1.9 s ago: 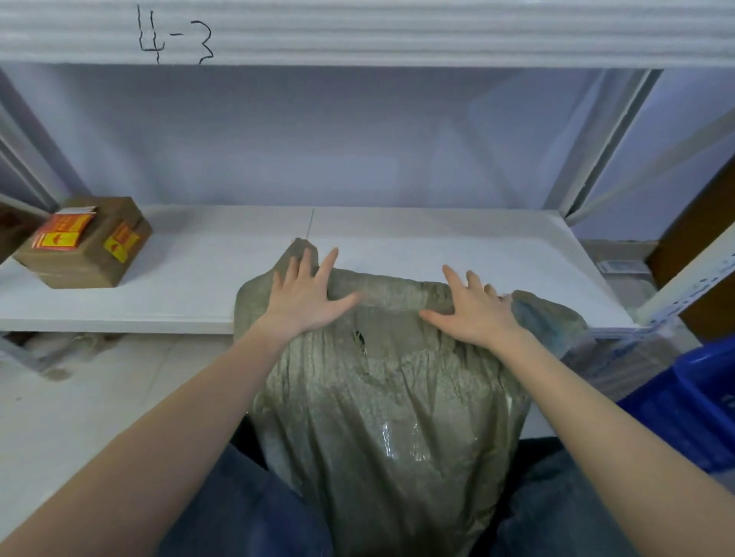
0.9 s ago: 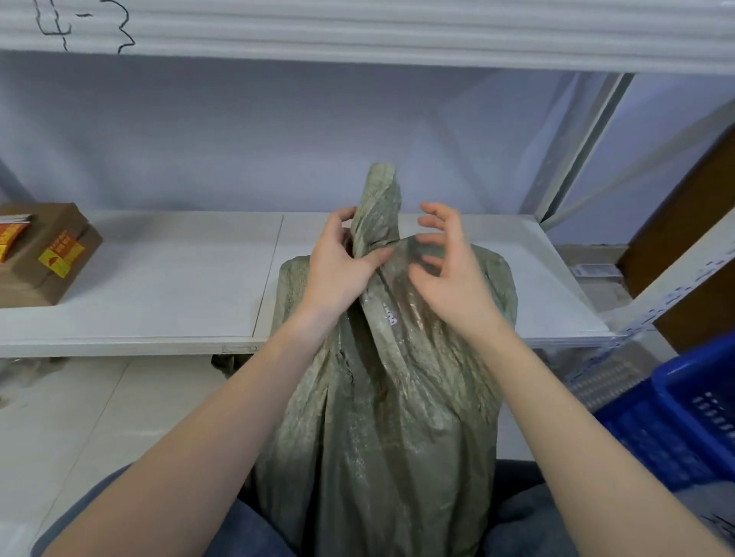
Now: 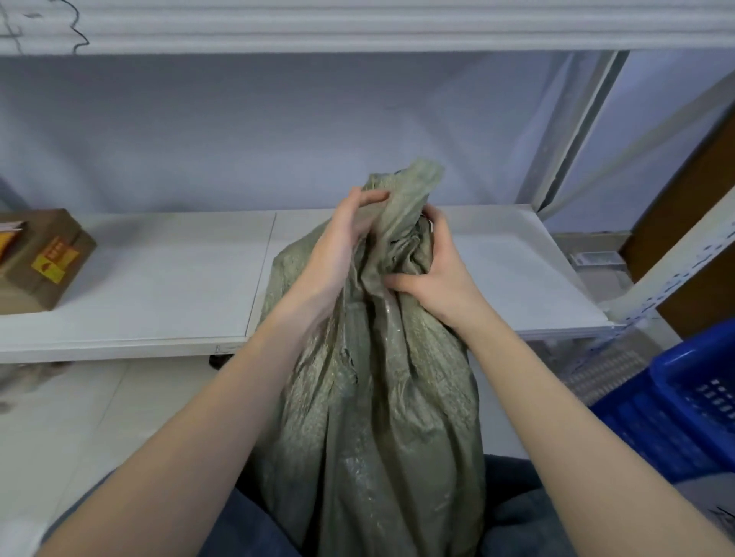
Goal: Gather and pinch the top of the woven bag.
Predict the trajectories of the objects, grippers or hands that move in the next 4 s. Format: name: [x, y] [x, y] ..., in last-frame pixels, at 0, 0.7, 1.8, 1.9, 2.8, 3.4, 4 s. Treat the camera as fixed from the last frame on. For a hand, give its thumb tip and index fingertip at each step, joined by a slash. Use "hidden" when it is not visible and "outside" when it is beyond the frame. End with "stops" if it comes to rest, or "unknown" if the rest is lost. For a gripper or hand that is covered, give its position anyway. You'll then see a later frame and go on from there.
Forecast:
green woven bag: [377, 379] [332, 381] [338, 380] [337, 380] [337, 375] [327, 363] [334, 367]
left hand: [363, 191]/[400, 200] [361, 228]/[342, 223] [365, 189]/[343, 176] [357, 197]/[339, 183] [383, 264]/[356, 216] [328, 249]/[339, 234] [363, 209]/[335, 250]
right hand: [382, 283]/[407, 210] [371, 262]/[368, 210] [317, 288]/[354, 241] [328, 283]/[354, 242] [340, 257]/[351, 228] [359, 228]/[380, 209] [314, 322]/[318, 272]

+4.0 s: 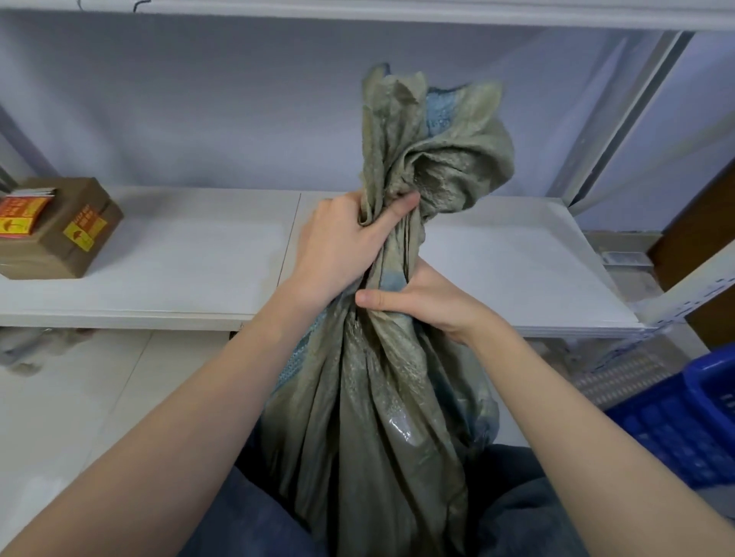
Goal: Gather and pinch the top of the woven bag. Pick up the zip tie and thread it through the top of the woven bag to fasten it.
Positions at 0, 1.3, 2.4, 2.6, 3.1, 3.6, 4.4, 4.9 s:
green woven bag: [377, 350] [380, 353] [375, 347] [365, 335] [386, 211] stops
left hand: [417, 190]/[381, 232] [403, 228]/[413, 220] [417, 143]/[391, 122] [395, 107]/[355, 75] outside outside outside unknown
right hand: [355, 304]/[357, 254] [374, 267]/[393, 248] [370, 228]/[372, 148] [364, 179]/[362, 145] outside outside outside outside

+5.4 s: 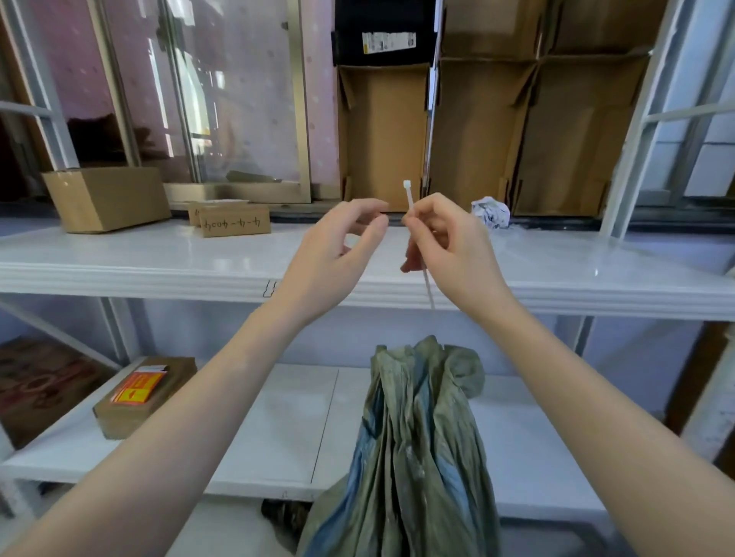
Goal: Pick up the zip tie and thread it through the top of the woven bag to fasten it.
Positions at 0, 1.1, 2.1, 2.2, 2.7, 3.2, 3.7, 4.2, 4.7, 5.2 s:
green woven bag: [416, 459] [408, 511] [421, 476] [422, 479] [413, 486] [413, 485] [413, 482] [417, 490] [417, 499] [408, 504]
white zip tie: [418, 235] [452, 391] [464, 361] [463, 360] [461, 385] [458, 406] [454, 407] [445, 416] [431, 429] [393, 457]
left hand: [381, 213]/[390, 202] [417, 390]/[370, 376] [451, 433]/[450, 403] [450, 440]/[453, 406] [425, 417]/[426, 405] [420, 403]/[423, 394] [429, 405]/[417, 385] [427, 396]/[415, 386] [430, 396]/[413, 393] [437, 407]/[421, 401]
right hand: [409, 217]/[406, 227] [411, 407]/[445, 398] [419, 394]/[443, 375] [419, 391]/[442, 373] [451, 374]/[456, 389] [473, 396]/[456, 404] [461, 401]/[449, 403] [432, 417]/[431, 422] [419, 430]/[423, 431] [389, 459]/[390, 462]

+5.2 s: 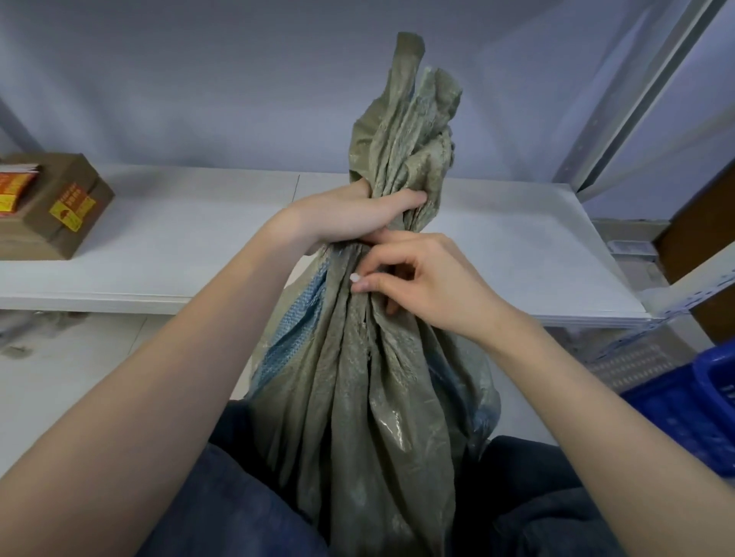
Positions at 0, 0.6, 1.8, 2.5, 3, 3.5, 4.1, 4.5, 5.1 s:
green woven bag: [377, 345] [382, 344] [388, 340] [392, 341] [389, 336] [390, 338] [392, 339] [391, 341] [389, 350]
white zip tie: [357, 277] [400, 218] [417, 237] [435, 229] [433, 225] [432, 226] [431, 235] [432, 240] [426, 255]
left hand: [436, 198]/[408, 199] [370, 246]/[400, 192] [415, 254]/[422, 245] [435, 253]/[430, 235] [419, 226]/[425, 215] [416, 230]/[429, 223] [424, 235]/[435, 215] [428, 243]/[436, 230] [420, 255]/[419, 251]
right hand: [350, 280]/[353, 284] [397, 224]/[387, 206] [412, 243]/[401, 222] [427, 237]/[416, 215] [431, 231]/[419, 230] [431, 229]/[424, 235] [426, 238]/[426, 241] [430, 243]/[442, 242] [431, 252]/[442, 278]

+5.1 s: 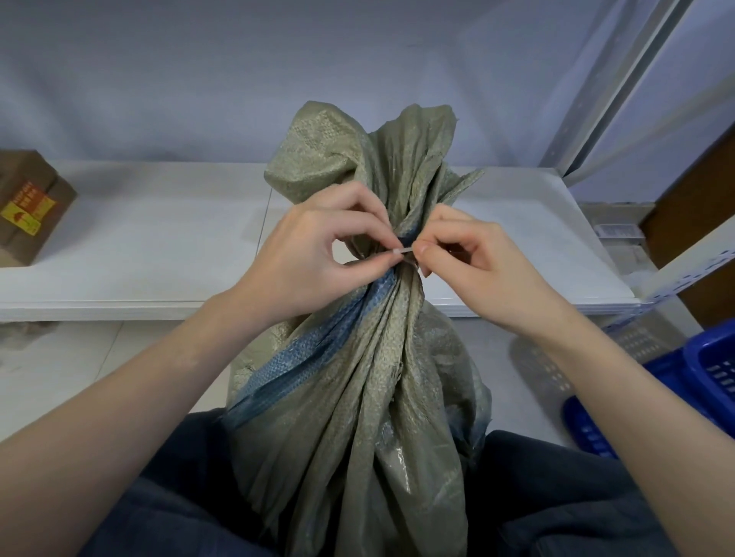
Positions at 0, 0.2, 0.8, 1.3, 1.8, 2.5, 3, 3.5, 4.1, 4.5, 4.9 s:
green woven bag: [367, 356] [366, 360] [370, 352] [368, 336] [372, 339] [370, 341] [369, 340] [368, 341] [369, 350] [373, 266] [373, 266]
white zip tie: [404, 250] [405, 256] [414, 250] [420, 259] [414, 262] [410, 262] [415, 256] [412, 249] [416, 252] [408, 258] [408, 258]
left hand: [398, 250]/[397, 247] [389, 260]/[383, 261] [412, 236]/[391, 276] [409, 241]/[407, 218] [388, 229]/[353, 234] [402, 261]/[397, 257] [385, 255]/[376, 253] [377, 246]/[367, 244] [385, 264]/[391, 230] [322, 195]/[362, 130] outside
right hand: [410, 247]/[423, 275] [435, 251]/[447, 277] [433, 241]/[431, 274] [439, 240]/[420, 266] [407, 261]/[405, 288] [411, 261]/[429, 289] [442, 257]/[424, 278] [457, 257]/[453, 289] [440, 234]/[427, 214] [504, 152]/[469, 104] unknown

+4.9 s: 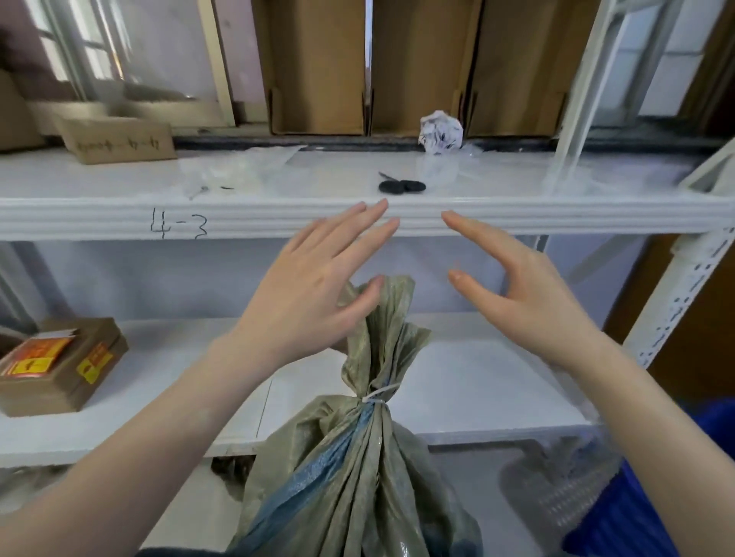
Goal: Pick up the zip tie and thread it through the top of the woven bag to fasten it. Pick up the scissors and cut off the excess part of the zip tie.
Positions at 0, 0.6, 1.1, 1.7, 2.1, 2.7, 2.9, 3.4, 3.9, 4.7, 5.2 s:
white zip tie: [378, 394] [378, 394] [378, 394] [378, 394] [378, 394] [374, 399] [373, 400] [370, 404] [345, 404] [327, 402] [324, 402]
black-handled scissors: [399, 185] [399, 185] [402, 198] [417, 230] [414, 319] [382, 394] [382, 405] [406, 442] [374, 454] [364, 460] [363, 455]
left hand: [380, 272]/[391, 219] [398, 197]/[394, 165] [390, 204]/[403, 200] [390, 175]/[430, 181] [415, 306]/[436, 286] [389, 381]/[384, 384] [390, 400]/[379, 398] [370, 418]/[382, 392] [339, 384]/[336, 411] [317, 387]/[317, 398] [314, 386]/[316, 400]
right hand: [449, 270]/[439, 208] [419, 187]/[412, 150] [422, 194]/[407, 197] [426, 192]/[433, 217] [405, 307]/[405, 307] [381, 412]/[389, 394] [371, 420]/[369, 423] [391, 472]/[401, 479] [365, 441]/[347, 493] [375, 431]/[354, 511] [376, 430]/[357, 509]

